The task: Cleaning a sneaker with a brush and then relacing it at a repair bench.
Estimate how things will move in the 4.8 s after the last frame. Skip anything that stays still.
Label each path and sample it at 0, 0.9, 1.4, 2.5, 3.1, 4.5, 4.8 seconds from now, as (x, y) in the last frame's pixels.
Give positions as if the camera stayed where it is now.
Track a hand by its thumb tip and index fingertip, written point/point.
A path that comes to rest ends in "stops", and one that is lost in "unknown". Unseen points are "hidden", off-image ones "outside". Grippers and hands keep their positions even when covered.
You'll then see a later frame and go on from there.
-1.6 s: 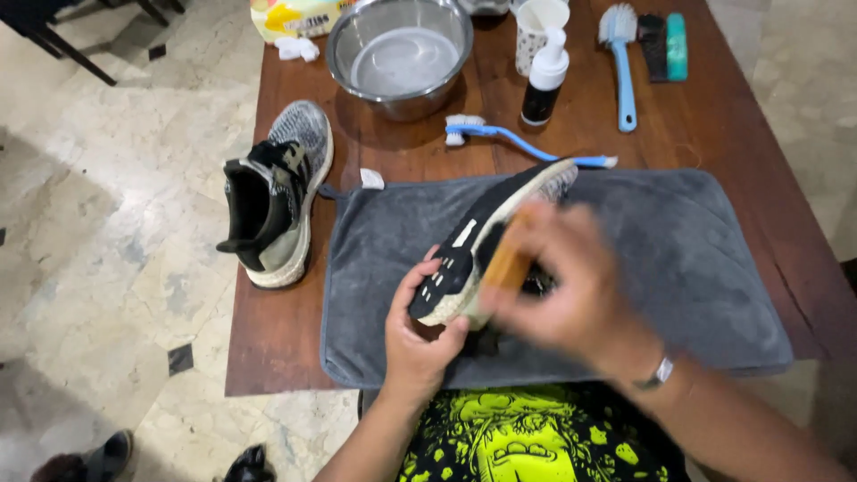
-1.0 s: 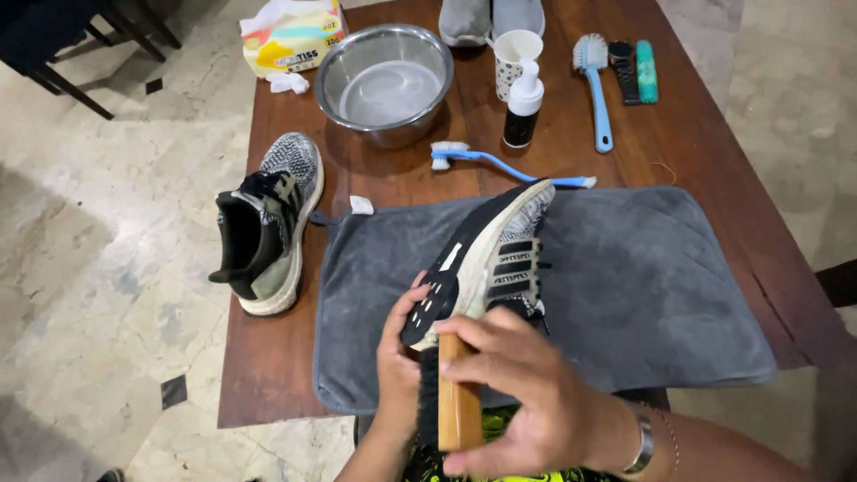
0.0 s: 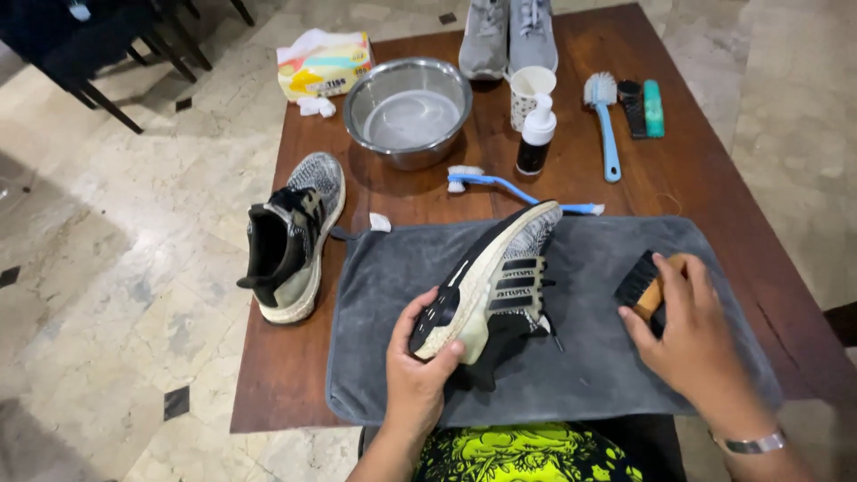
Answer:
black and white knit sneaker: (493, 287) (432, 255) (427, 271) (474, 265) (487, 295) (490, 285) (483, 287)
wooden brush with black bristles: (648, 285) (646, 283) (645, 283) (646, 286) (646, 283) (459, 379) (499, 308)
left hand: (463, 341)/(435, 295) (376, 329)/(393, 298) (415, 371)/(438, 304) (449, 371)/(419, 302) (470, 366)/(434, 299) (453, 342)/(447, 301) (478, 371)/(451, 298)
right hand: (626, 311)/(656, 258) (622, 311)/(648, 257) (621, 312)/(646, 258) (623, 313)/(648, 260) (624, 311)/(648, 257) (447, 440)/(450, 357) (483, 331)/(496, 300)

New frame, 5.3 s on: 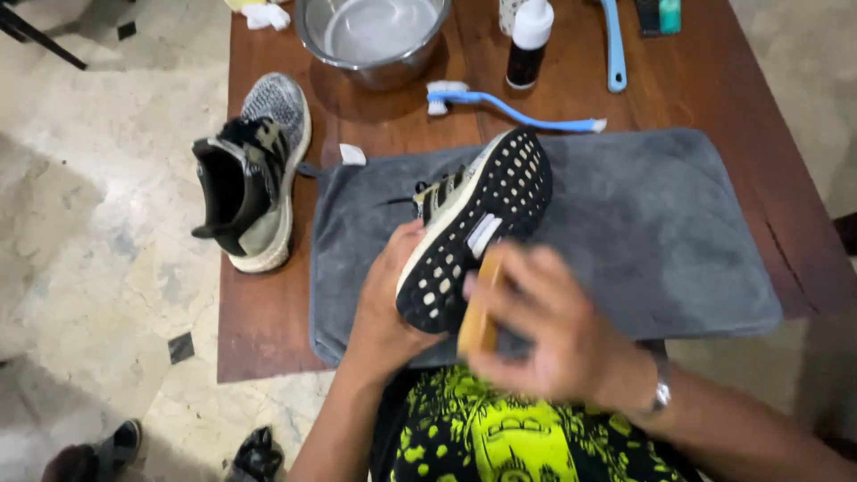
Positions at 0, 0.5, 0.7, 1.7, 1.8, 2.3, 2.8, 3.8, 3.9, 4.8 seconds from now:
black and white knit sneaker: (473, 228) (472, 233) (473, 235) (466, 234) (471, 232) (474, 228) (467, 228) (467, 206) (467, 221) (470, 229)
wooden brush with black bristles: (479, 305) (486, 337) (565, 163) (524, 196) (499, 259) (525, 255) (510, 223) (435, 258) (407, 354) (487, 354)
left hand: (465, 321)/(428, 237) (466, 324)/(434, 243) (467, 326)/(438, 248) (466, 323)/(434, 240) (463, 321)/(430, 240) (464, 318)/(424, 234) (467, 319)/(436, 242) (459, 330)/(420, 233) (432, 283)/(423, 235) (462, 321)/(419, 231)
right hand: (467, 356)/(469, 285) (486, 394)/(473, 312) (543, 200)/(554, 154) (514, 227)/(514, 179) (498, 306)/(497, 237) (516, 296)/(513, 234) (491, 247)/(498, 223) (424, 289)/(428, 258) (405, 386)/(400, 329) (490, 404)/(473, 331)

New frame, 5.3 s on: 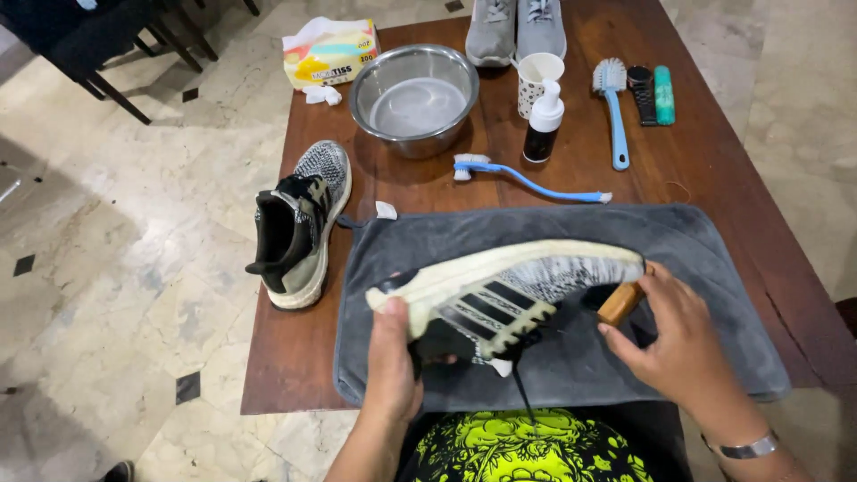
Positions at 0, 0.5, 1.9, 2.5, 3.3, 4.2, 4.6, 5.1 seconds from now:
black and white knit sneaker: (502, 297) (502, 304) (478, 270) (455, 256) (491, 274) (473, 268) stops
left hand: (393, 298)/(405, 276) (418, 307)/(421, 291) (457, 340)/(420, 283) (442, 310)/(404, 268) (465, 347)/(439, 294) (377, 328)/(362, 297) (317, 273)/(239, 239) (400, 322)/(379, 278)
right hand: (605, 327)/(633, 285) (605, 323)/(624, 271) (606, 326)/(626, 275) (605, 325)/(626, 274) (606, 325)/(626, 272) (606, 329)/(626, 274) (605, 328)/(626, 275) (604, 330)/(641, 263)

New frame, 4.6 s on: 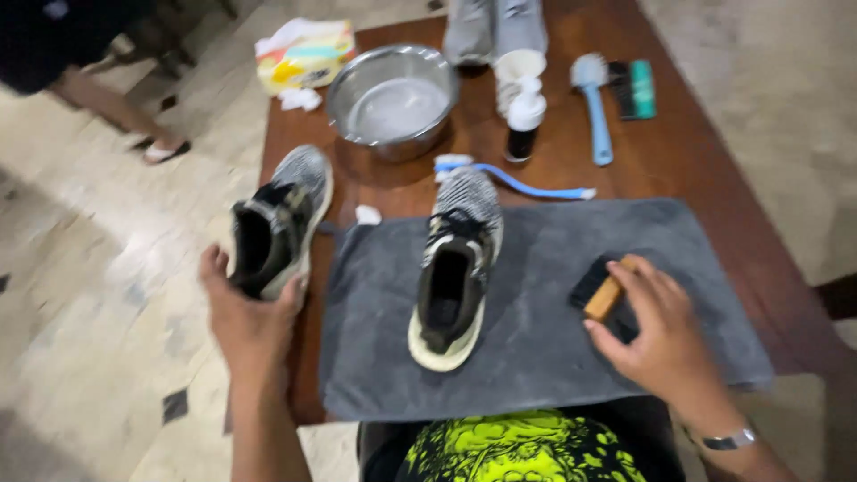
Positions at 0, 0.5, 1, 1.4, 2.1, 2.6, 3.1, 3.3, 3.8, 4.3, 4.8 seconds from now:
black and white knit sneaker: (457, 268) (457, 268) (457, 269) (583, 269) (671, 229) stops
black and white knit sneaker: (279, 225) (279, 225) (279, 225) (279, 225) (279, 225) (274, 224) (429, 298) (436, 312) (436, 299) stops
wooden brush with black bristles: (603, 287) (609, 288) (671, 281) (819, 281) (563, 329) (563, 252) (588, 250) stops
black shoelace: (279, 195) (279, 195) (279, 195) (279, 195) (279, 195) (279, 195) (440, 296) (459, 318) (437, 292) stops
left hand: (298, 278)/(215, 247) (385, 325)/(362, 281) (453, 281)/(431, 238) (562, 262)/(557, 216) (279, 235)/(219, 215) (263, 258)/(236, 289) (368, 349)/(335, 345) (385, 302)/(379, 285) (415, 307)/(398, 288) (426, 289)/(423, 293) (259, 384)/(256, 378)
right hand: (591, 321)/(610, 268) (591, 324)/(624, 255) (674, 313)/(689, 243) outside/(766, 257) (552, 378)/(571, 308) (554, 285)/(568, 252) (584, 295)/(607, 244) (514, 397)/(498, 326) (477, 317)/(473, 299) (453, 291)/(454, 303) (552, 249)/(538, 251)

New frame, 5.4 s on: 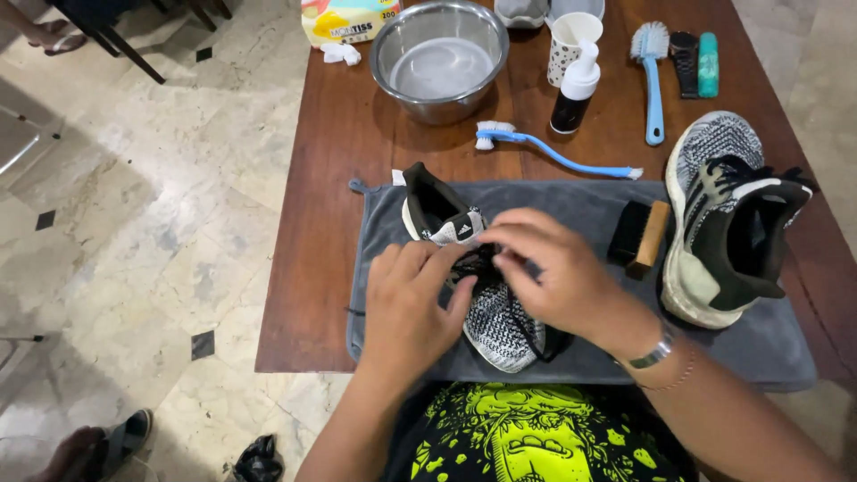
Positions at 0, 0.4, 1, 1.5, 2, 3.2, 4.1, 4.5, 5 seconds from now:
black shoelace: (477, 262) (467, 267) (470, 267) (474, 270) (472, 266) (471, 267) (476, 266) (472, 268) (443, 272)
left hand: (468, 277)/(464, 247) (451, 258)/(442, 266) (326, 271)/(292, 240) (458, 272)/(461, 242) (426, 266)/(402, 252) (412, 273)/(407, 288) (376, 260)/(371, 249) (435, 264)/(429, 256) (433, 264)/(422, 249)
right hand: (495, 257)/(477, 237) (481, 261)/(463, 249) (536, 218)/(536, 202) (483, 252)/(482, 220) (499, 229)/(499, 222) (518, 238)/(542, 253) (818, 183)/(825, 203) (474, 251)/(468, 230) (446, 250)/(438, 253)

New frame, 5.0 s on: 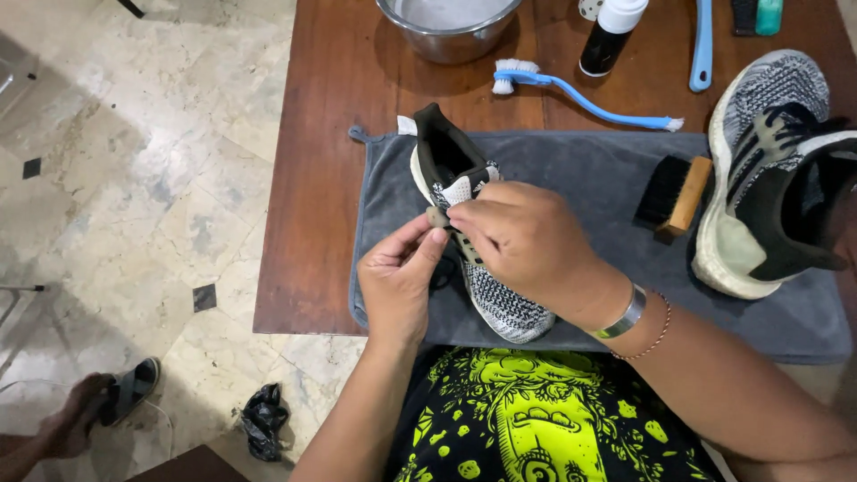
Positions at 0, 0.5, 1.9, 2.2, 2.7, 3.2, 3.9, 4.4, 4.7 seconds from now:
black and white knit sneaker: (475, 225) (475, 227) (487, 233) (490, 232) (489, 233) (488, 227) (495, 218) stops
black shoelace: (454, 237) (444, 231) (428, 240) (434, 239) (401, 227) (332, 239) (354, 232) (363, 256) (368, 255)
left hand: (442, 227)/(430, 210) (445, 230)/(431, 208) (441, 235)/(434, 220) (434, 227)/(432, 220) (364, 220)/(382, 229) (183, 272)/(195, 278) (199, 255)/(209, 258) (102, 383)/(132, 402) (16, 407)/(30, 385)
right hand: (459, 212)/(450, 215) (445, 215)/(439, 217) (459, 222)/(443, 230) (470, 217)/(451, 230) (458, 234)/(437, 225) (453, 218)/(455, 227) (480, 224)/(467, 159) (504, 182)/(503, 164) (508, 179)/(497, 176)

